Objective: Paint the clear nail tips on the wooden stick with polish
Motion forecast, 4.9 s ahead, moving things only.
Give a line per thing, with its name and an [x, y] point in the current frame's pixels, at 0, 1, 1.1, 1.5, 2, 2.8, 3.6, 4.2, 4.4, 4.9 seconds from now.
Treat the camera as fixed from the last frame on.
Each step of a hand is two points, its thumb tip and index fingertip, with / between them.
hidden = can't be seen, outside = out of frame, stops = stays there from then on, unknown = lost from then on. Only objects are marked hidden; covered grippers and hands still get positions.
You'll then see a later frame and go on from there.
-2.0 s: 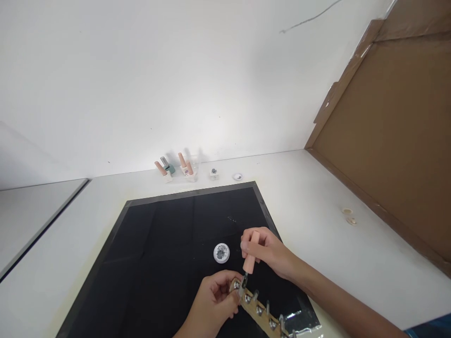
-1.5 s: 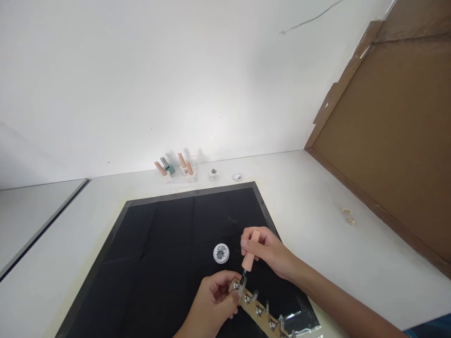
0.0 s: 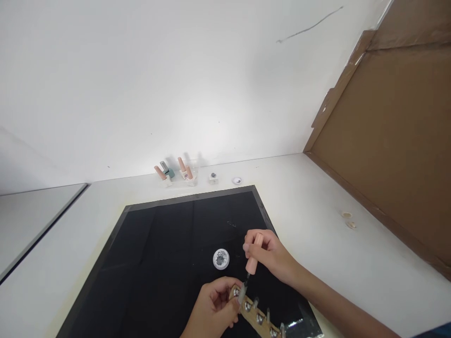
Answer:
peach-handled nail polish brush: [254, 257] [254, 267] [253, 269] [254, 270] [252, 265] [255, 262] [258, 264] [253, 264] [255, 269] [252, 267]
left hand: [247, 297]/[248, 294] [245, 296]/[248, 295] [246, 296]/[248, 296] [245, 294]/[248, 294] [246, 294]/[248, 292] [250, 294]/[248, 294] [249, 293]/[246, 294] [248, 289]/[247, 294] [248, 288]/[247, 295] [242, 286]/[245, 290]
right hand: [240, 246]/[249, 260] [241, 255]/[250, 270] [240, 259]/[248, 275] [240, 260]/[249, 275] [239, 253]/[248, 269] [242, 251]/[252, 267] [245, 253]/[258, 272] [242, 252]/[254, 271] [243, 258]/[254, 276] [241, 257]/[250, 275]

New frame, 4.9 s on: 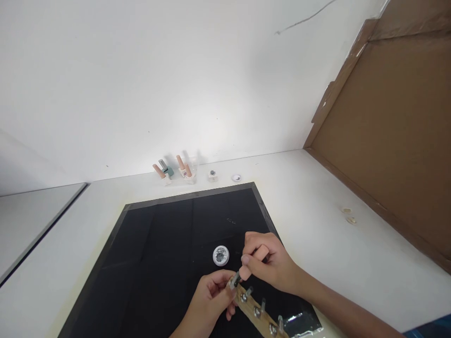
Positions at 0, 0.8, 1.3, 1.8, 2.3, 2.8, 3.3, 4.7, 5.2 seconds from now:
wooden stick with clear nail tips: [257, 312] [257, 314] [258, 315] [258, 317] [259, 320] [259, 322] [261, 316] [263, 307] [264, 307]
peach-handled nail polish brush: [252, 265] [250, 259] [253, 250] [251, 256] [250, 262] [250, 258] [254, 249] [252, 250] [249, 257]
left hand: [242, 283]/[245, 287] [244, 286]/[246, 289] [246, 285]/[246, 290] [249, 295]/[246, 297] [246, 303]/[246, 301] [252, 302]/[247, 303] [249, 295]/[249, 274] [251, 290]/[247, 296] [254, 292]/[248, 298]
right hand: [240, 255]/[250, 272] [239, 244]/[248, 261] [241, 237]/[250, 251] [238, 243]/[245, 255] [236, 250]/[244, 261] [235, 249]/[245, 259] [239, 235]/[251, 249] [240, 234]/[248, 250] [235, 244]/[245, 257]

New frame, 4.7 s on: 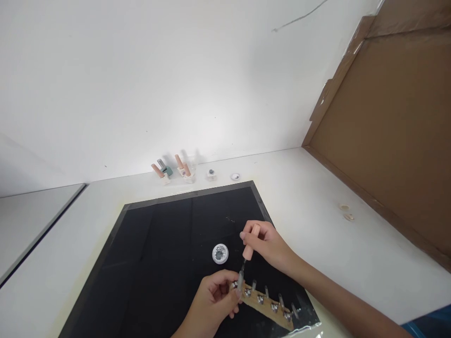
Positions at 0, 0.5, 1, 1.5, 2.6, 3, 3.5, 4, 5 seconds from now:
wooden stick with clear nail tips: [261, 302] [263, 302] [263, 305] [261, 300] [260, 299] [261, 301] [271, 301] stops
peach-handled nail polish brush: [250, 246] [248, 253] [248, 256] [254, 242] [255, 250] [253, 254] [245, 238] [234, 250] [235, 251]
left hand: [249, 285]/[246, 292] [252, 288]/[247, 294] [252, 289]/[247, 292] [240, 280]/[241, 271] [243, 282]/[242, 282] [244, 281]/[243, 273] [249, 311]/[252, 288] stops
right hand: [238, 230]/[246, 246] [234, 241]/[243, 254] [233, 246]/[242, 256] [242, 226]/[251, 241] [241, 239]/[252, 250] [241, 243]/[250, 254] [236, 233]/[242, 238] [232, 253]/[228, 256] [238, 255]/[226, 258]

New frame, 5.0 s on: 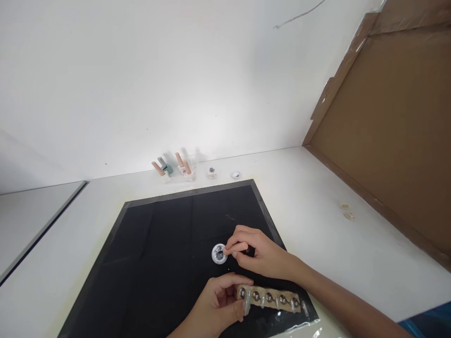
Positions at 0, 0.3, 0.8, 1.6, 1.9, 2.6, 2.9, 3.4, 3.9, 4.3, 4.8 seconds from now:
wooden stick with clear nail tips: [268, 299] [269, 297] [268, 298] [268, 298] [269, 297] [265, 280] stops
peach-handled nail polish brush: [235, 249] [235, 252] [233, 252] [233, 251] [240, 239] [251, 232] [255, 242] [250, 249] stops
left hand: [249, 307]/[253, 285] [250, 305]/[254, 285] [248, 305]/[252, 285] [248, 306]/[252, 285] [249, 302]/[253, 284] [244, 281]/[246, 271] stops
right hand: [238, 253]/[226, 255] [239, 257]/[226, 262] [237, 257]/[226, 260] [234, 255]/[226, 260] [237, 231]/[233, 239] [249, 234]/[246, 230] [245, 241]/[259, 247] [238, 250]/[253, 254] [240, 255]/[254, 256] [240, 254]/[255, 256] [239, 251]/[255, 256]

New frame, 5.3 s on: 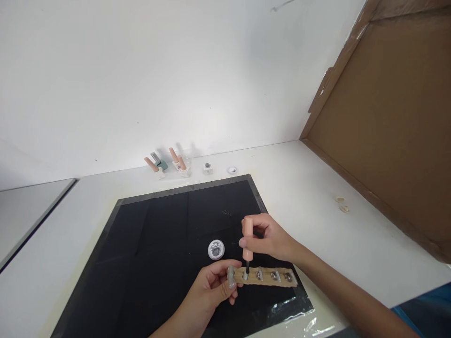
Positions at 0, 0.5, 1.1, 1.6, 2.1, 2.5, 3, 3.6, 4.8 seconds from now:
left hand: [240, 279]/[244, 267] [241, 278]/[244, 268] [241, 279]/[242, 267] [241, 279]/[244, 268] [242, 279]/[245, 269] [240, 280]/[243, 268] [239, 276]/[242, 268] [238, 278]/[242, 270] [244, 287]/[244, 270]
right hand: [236, 244]/[253, 249] [233, 246]/[249, 250] [236, 238]/[253, 244] [235, 240]/[250, 245] [234, 250]/[249, 252] [236, 239]/[253, 244] [235, 249]/[251, 250] [236, 235]/[252, 241] [236, 244]/[253, 246]

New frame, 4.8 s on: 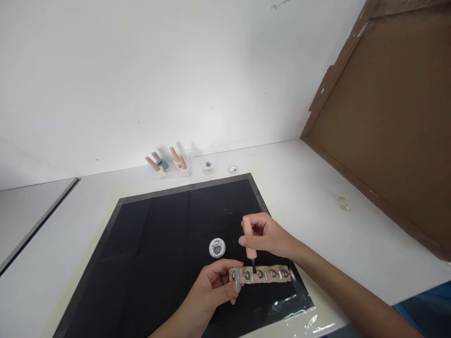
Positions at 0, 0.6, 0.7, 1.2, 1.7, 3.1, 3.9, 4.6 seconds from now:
peach-handled nail polish brush: [249, 241] [248, 243] [249, 241] [255, 246] [252, 242] [251, 238] [251, 237] [247, 222]
left hand: [244, 285]/[244, 268] [245, 284]/[245, 268] [244, 283]/[245, 269] [240, 279]/[243, 267] [239, 279]/[242, 267] [235, 277]/[239, 266] [235, 276]/[239, 265] [238, 281]/[242, 270]
right hand: [237, 242]/[253, 244] [235, 247]/[252, 246] [235, 242]/[253, 244] [242, 246]/[258, 249] [239, 245]/[258, 245] [243, 234]/[254, 241] [243, 232]/[254, 238] [240, 213]/[248, 225]

